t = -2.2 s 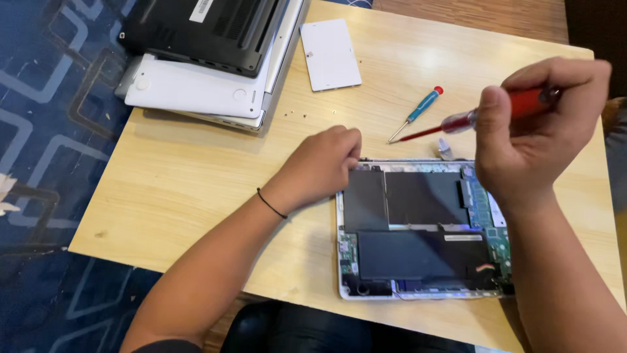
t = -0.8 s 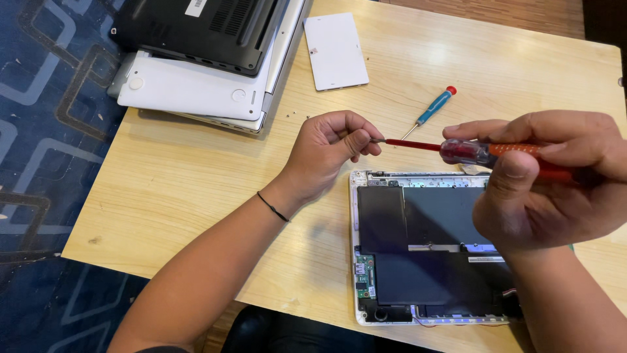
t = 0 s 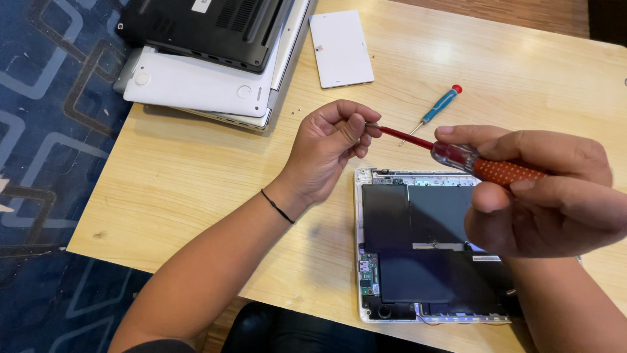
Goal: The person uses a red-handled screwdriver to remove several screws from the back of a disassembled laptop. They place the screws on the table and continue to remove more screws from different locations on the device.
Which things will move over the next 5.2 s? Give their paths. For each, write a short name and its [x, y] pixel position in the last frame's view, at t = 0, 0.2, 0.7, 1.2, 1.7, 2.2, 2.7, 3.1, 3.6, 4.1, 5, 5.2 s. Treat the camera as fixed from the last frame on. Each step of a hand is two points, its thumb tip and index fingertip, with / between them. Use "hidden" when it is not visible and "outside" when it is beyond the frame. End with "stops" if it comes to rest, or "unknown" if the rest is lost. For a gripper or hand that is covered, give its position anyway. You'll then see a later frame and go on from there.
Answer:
red-handled screwdriver: [468, 161] [469, 161] [471, 161] [460, 154] [462, 159] [451, 162] [460, 160] [457, 159] [464, 170] [451, 166] [455, 161] [447, 168]
tiny screw: [368, 125] [368, 125] [371, 125] [367, 121] [396, 170] [403, 180] hidden hidden hidden hidden hidden hidden
left hand: [364, 117]/[374, 119] [365, 119]/[375, 118] [367, 118]/[368, 126] [362, 112]/[367, 121] [378, 143]/[389, 141] [376, 190]/[376, 192] [447, 191]/[437, 164] [454, 172]/[455, 167] [463, 189]/[454, 164] [459, 183]/[443, 178] [432, 175]/[449, 173] [429, 180]/[425, 176]
right hand: [488, 195]/[523, 197] [490, 195]/[530, 197] [493, 187]/[532, 182] [450, 173]/[510, 180] [443, 162]/[483, 147] [431, 165]/[461, 151] [424, 158]/[487, 151] [456, 157]/[454, 152] [442, 174]/[461, 162] [428, 173]/[471, 165] [436, 169]/[470, 170] [446, 177]/[438, 168]

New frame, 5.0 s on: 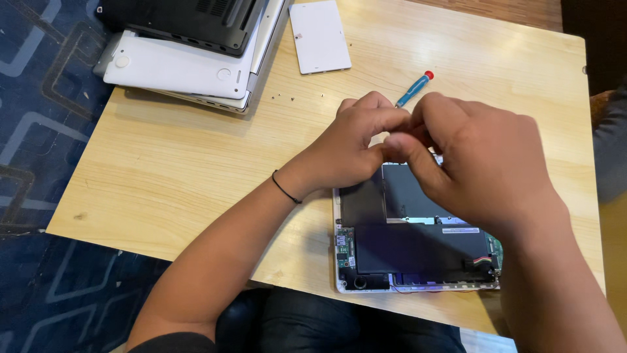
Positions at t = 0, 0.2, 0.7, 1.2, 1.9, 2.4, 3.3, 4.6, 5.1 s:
red-handled screwdriver: [415, 133] [407, 139] [417, 139] [414, 147] [493, 106] [482, 111] [506, 98] [534, 201] [520, 219]
opened laptop with exposed battery: [426, 219] [426, 219] [426, 219] [426, 219] [426, 219] [426, 219] [426, 219] [426, 219] [451, 221]
left hand: [397, 148]/[411, 146] [394, 154]/[389, 149] [263, 72]/[269, 67] [266, 93]/[270, 102] [254, 92]/[260, 99] [256, 89]/[261, 102] [370, 179]/[370, 182] [383, 199]/[383, 199] [400, 174]/[409, 177]
right hand: [398, 140]/[428, 141] [405, 146]/[396, 136] [402, 137]/[431, 141] [395, 136]/[425, 141] [482, 97]/[521, 81] [469, 103]/[508, 86] [519, 85]/[521, 98] [533, 192]/[577, 180] [557, 217]/[556, 225]

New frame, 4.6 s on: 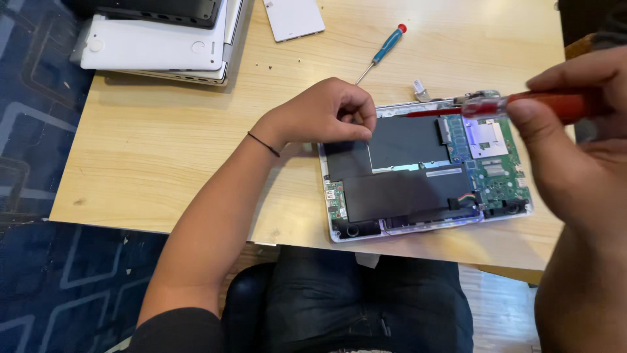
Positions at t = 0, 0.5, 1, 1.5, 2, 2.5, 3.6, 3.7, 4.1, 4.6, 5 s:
red-handled screwdriver: [507, 106] [500, 139] [498, 127] [493, 152] [495, 163] [486, 164] stops
opened laptop with exposed battery: [423, 167] [437, 157] [442, 147] stops
small blue screwdriver with red cap: [380, 55] [380, 55] [413, 85] [398, 49] stops
left hand: [368, 137]/[367, 135] [382, 110]/[391, 110] [387, 90]/[391, 87] [399, 130]/[407, 129] [390, 129]/[400, 119] [391, 129]/[404, 118] [395, 125]/[403, 113] stops
right hand: [506, 97]/[545, 76] [535, 129]/[535, 139] [533, 122]/[533, 136] [528, 151]/[533, 155] [526, 163]/[542, 168] [514, 166]/[533, 171] [507, 165]/[513, 167] stops

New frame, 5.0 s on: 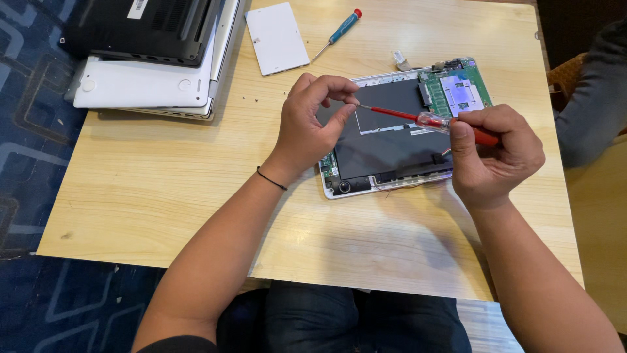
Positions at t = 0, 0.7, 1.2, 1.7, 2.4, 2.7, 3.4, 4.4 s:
red-handled screwdriver: [436, 123] [433, 121] [427, 117] stops
right hand: [458, 120]/[464, 120] [457, 118]/[468, 118] [451, 112]/[459, 110] [447, 114]/[457, 110] [442, 116]/[453, 110] [446, 112]/[457, 105] [450, 105]/[456, 109] [447, 123]/[479, 91]

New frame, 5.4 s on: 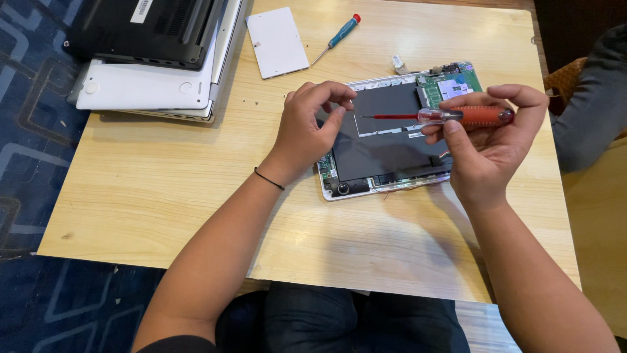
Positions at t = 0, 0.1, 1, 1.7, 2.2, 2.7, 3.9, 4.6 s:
red-handled screwdriver: [439, 116] [456, 121] [433, 153] [412, 159] [404, 166] [406, 180] [408, 180] [397, 191]
tiny screw: [363, 117] [377, 142] [376, 184] hidden hidden hidden hidden hidden
left hand: [343, 110]/[353, 100] [345, 112]/[354, 104] [366, 141]/[376, 137] [413, 177]/[398, 172] [407, 182]/[402, 171] [400, 187]/[397, 179] [383, 185]/[396, 185] [374, 184]/[391, 197]
right hand: [449, 120]/[494, 102] [463, 117]/[514, 94] [427, 154]/[460, 121] [409, 170]/[416, 130] [396, 177]/[407, 148] [400, 185]/[400, 171] [419, 188]/[383, 181] [388, 193]/[372, 200]

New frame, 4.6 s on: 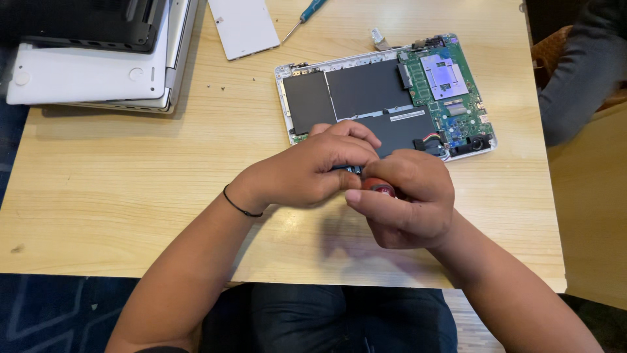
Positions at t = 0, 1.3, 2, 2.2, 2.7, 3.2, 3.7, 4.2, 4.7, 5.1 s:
red-handled screwdriver: [376, 186] [349, 223] [407, 140] [435, 111] [483, 77] [506, 71] [461, 92] [433, 111] [434, 113] [428, 127]
left hand: [353, 176]/[371, 190] [280, 75]/[295, 44] [194, 85]/[207, 83] [190, 82]/[204, 82] [220, 77]/[232, 74] [221, 87]/[241, 90] [331, 91]/[326, 104] [332, 93]/[329, 107] [334, 94]/[330, 108] [337, 100]/[334, 111]
right hand: [366, 189]/[348, 198] [321, 220]/[346, 221] [402, 131]/[435, 97] [442, 91]/[482, 65] [509, 56]/[537, 44] [525, 64]/[549, 54] [490, 87]/[532, 83] [453, 118]/[504, 111] [451, 121]/[507, 114] [440, 140]/[506, 136]

